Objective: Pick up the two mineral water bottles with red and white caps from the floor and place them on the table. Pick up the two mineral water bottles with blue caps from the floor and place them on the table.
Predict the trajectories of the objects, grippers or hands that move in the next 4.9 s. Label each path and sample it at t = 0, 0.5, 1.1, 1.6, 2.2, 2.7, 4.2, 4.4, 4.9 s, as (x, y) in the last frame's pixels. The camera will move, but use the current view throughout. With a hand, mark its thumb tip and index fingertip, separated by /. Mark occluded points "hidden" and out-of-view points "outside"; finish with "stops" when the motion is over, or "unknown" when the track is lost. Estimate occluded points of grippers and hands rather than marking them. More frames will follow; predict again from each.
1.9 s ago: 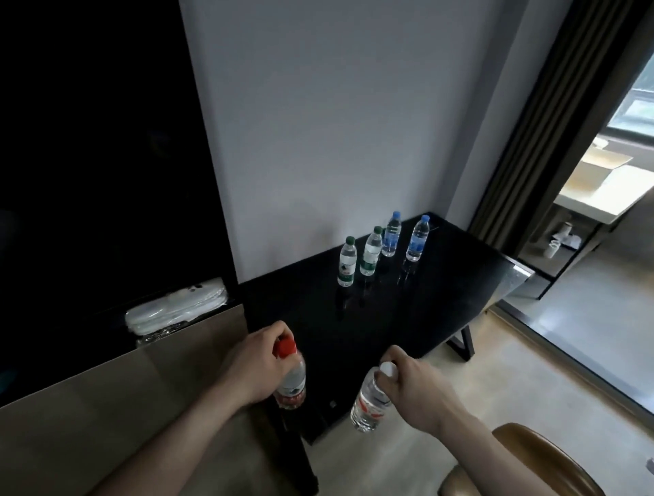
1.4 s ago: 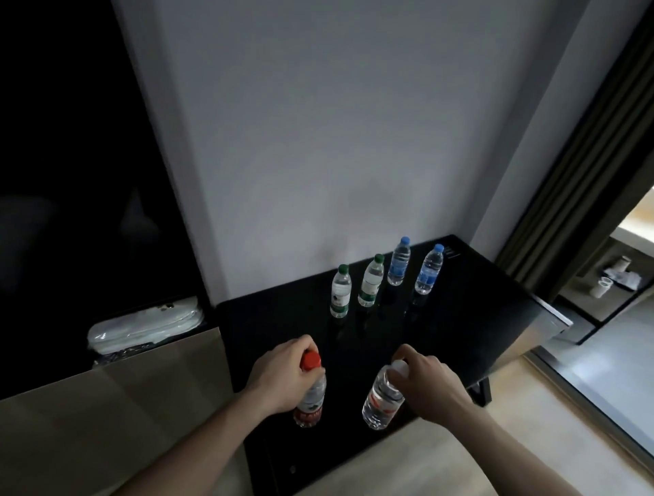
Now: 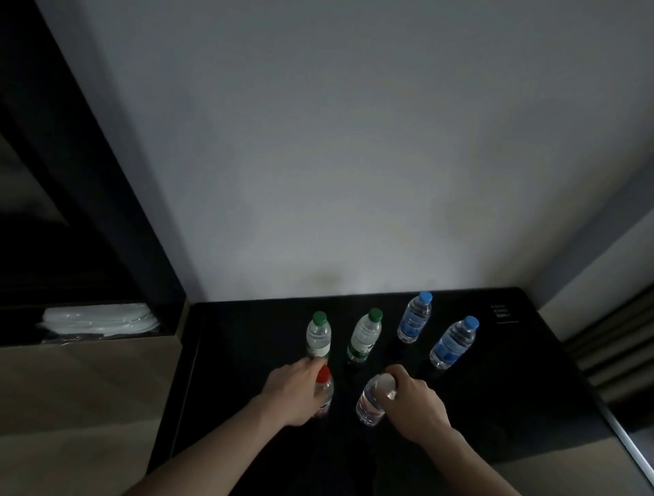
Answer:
red-capped water bottle: (324, 393) (268, 427) hidden hidden hidden hidden hidden hidden hidden
white-capped water bottle: (374, 401) (320, 452) hidden hidden hidden hidden hidden hidden hidden
left hand: (331, 387)/(328, 364) outside/(83, 474) outside unknown
right hand: (379, 384)/(387, 369) (175, 443)/(181, 408) outside outside unknown

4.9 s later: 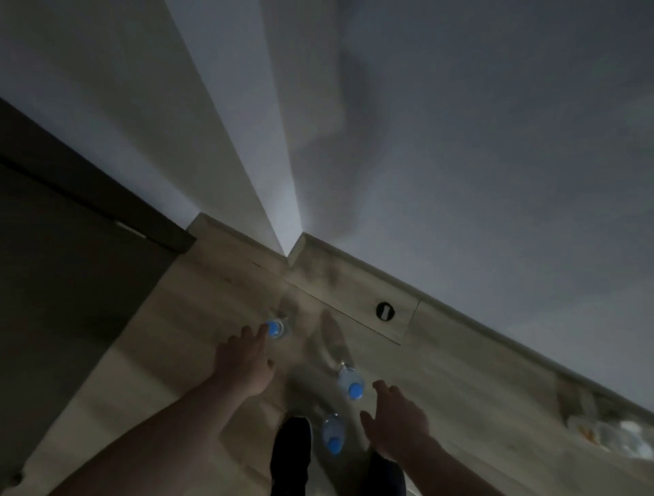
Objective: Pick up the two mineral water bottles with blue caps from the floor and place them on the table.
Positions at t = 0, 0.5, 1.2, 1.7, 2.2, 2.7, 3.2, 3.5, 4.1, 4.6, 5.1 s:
blue-capped water bottle: (276, 328) (282, 327) (279, 429) outside hidden hidden hidden hidden hidden hidden hidden
blue-capped water bottle: (352, 382) (346, 377) (386, 448) hidden hidden hidden hidden hidden hidden hidden hidden
left hand: (274, 359)/(267, 322) (285, 333)/(278, 312) (288, 486)/(265, 441) unknown
right hand: (361, 409)/(372, 384) (342, 383)/(359, 363) outside/(436, 447) unknown

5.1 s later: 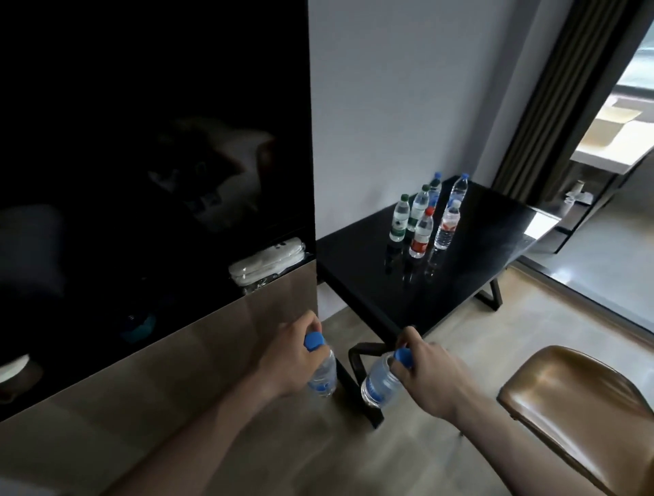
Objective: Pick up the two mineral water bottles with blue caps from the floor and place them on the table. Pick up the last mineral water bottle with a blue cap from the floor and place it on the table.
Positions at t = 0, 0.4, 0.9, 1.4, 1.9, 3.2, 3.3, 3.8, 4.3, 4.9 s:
blue-capped water bottle: (321, 367) (388, 326) (415, 292) (410, 252) (402, 237) (399, 231) (399, 231) (399, 231) hidden hidden
blue-capped water bottle: (383, 380) (473, 315) (492, 259) (480, 229) (489, 206) (485, 174) (489, 162) hidden hidden hidden
left hand: (327, 347)/(315, 338) (408, 295)/(398, 290) (436, 255)/(428, 252) (428, 220)/(418, 219) (417, 205)/(410, 205) (421, 204)/(410, 198) (426, 211)/(416, 204) (426, 342)/(400, 331) outside outside
right hand: (388, 354)/(402, 347) (469, 298)/(476, 295) (485, 247)/(489, 245) (477, 219)/(480, 215) (482, 198)/(485, 194) (464, 166)/(458, 164) (460, 169)/(452, 166) (429, 290)/(401, 284) (337, 439)/(288, 437) outside

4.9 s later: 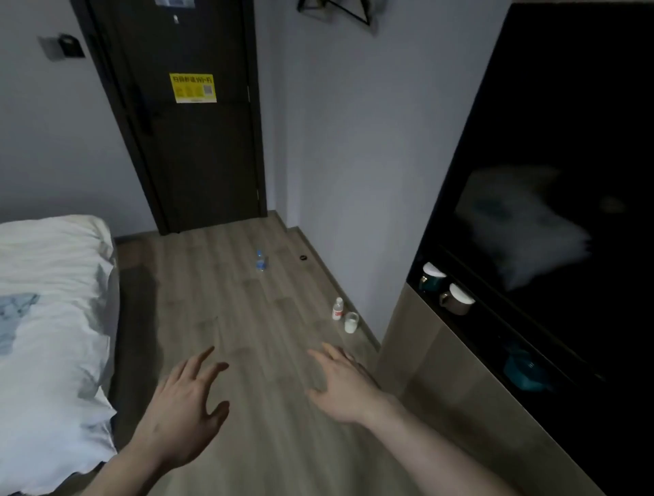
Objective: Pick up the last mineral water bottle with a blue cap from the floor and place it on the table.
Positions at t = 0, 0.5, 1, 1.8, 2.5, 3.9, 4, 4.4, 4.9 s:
blue-capped water bottle: (261, 262) (261, 262) (261, 262) (261, 262) (261, 262) (259, 236) (258, 228) (262, 183) (275, 183)
left hand: (229, 415)/(228, 374) (185, 277)/(191, 256) (198, 222)/(204, 211) (208, 173)/(212, 168) (237, 185)/(242, 182) (261, 223)/(261, 221) (260, 215)/(260, 212) (262, 167)/(262, 162) (267, 164)/(269, 159)
right hand: (308, 390)/(311, 347) (243, 281)/(255, 260) (237, 226)/(248, 216) (239, 174)/(248, 170) (264, 184)/(273, 181) (270, 227)/(280, 227) (269, 220)/(279, 220) (263, 180)/(276, 181) (261, 188)/(278, 190)

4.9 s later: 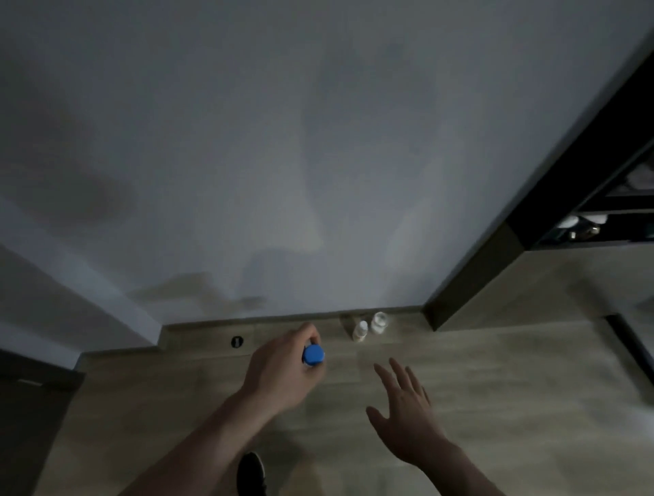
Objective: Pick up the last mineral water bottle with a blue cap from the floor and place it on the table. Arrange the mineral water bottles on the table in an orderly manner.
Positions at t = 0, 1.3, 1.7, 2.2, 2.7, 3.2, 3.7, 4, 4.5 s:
blue-capped water bottle: (313, 355) outside outside outside outside outside outside outside outside
left hand: (327, 362)/(315, 352) outside outside outside outside outside outside outside outside
right hand: (368, 405)/(379, 359) outside outside outside outside outside outside outside outside

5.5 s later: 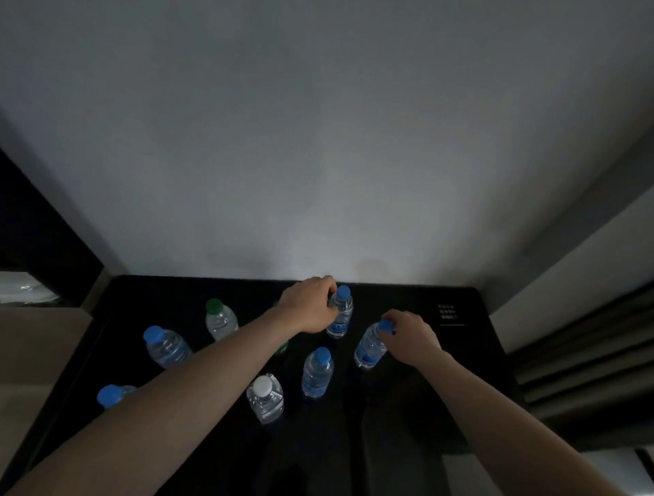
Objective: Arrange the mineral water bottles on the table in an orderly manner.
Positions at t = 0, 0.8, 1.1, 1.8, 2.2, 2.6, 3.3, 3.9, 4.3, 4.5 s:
blue-capped water bottle: (373, 346) (408, 286) (410, 278) (417, 278) (433, 276) (442, 273) (441, 273) stops
left hand: (337, 305)/(336, 287) (354, 291)/(347, 286) (347, 292)/(344, 285) (345, 292)/(343, 285) (346, 294)/(344, 286) (347, 291)/(345, 282) (346, 295)/(345, 284) (355, 293)/(347, 281) (352, 297)/(348, 281) (350, 297)/(347, 278)
right hand: (380, 331)/(381, 318) (417, 266)/(419, 261) (415, 257)/(428, 258) (428, 256)/(435, 254) (442, 254)/(453, 255) (452, 249)/(461, 250) (453, 252)/(457, 255) (458, 251)/(456, 252) (447, 252)/(452, 252) (450, 252)/(455, 255)

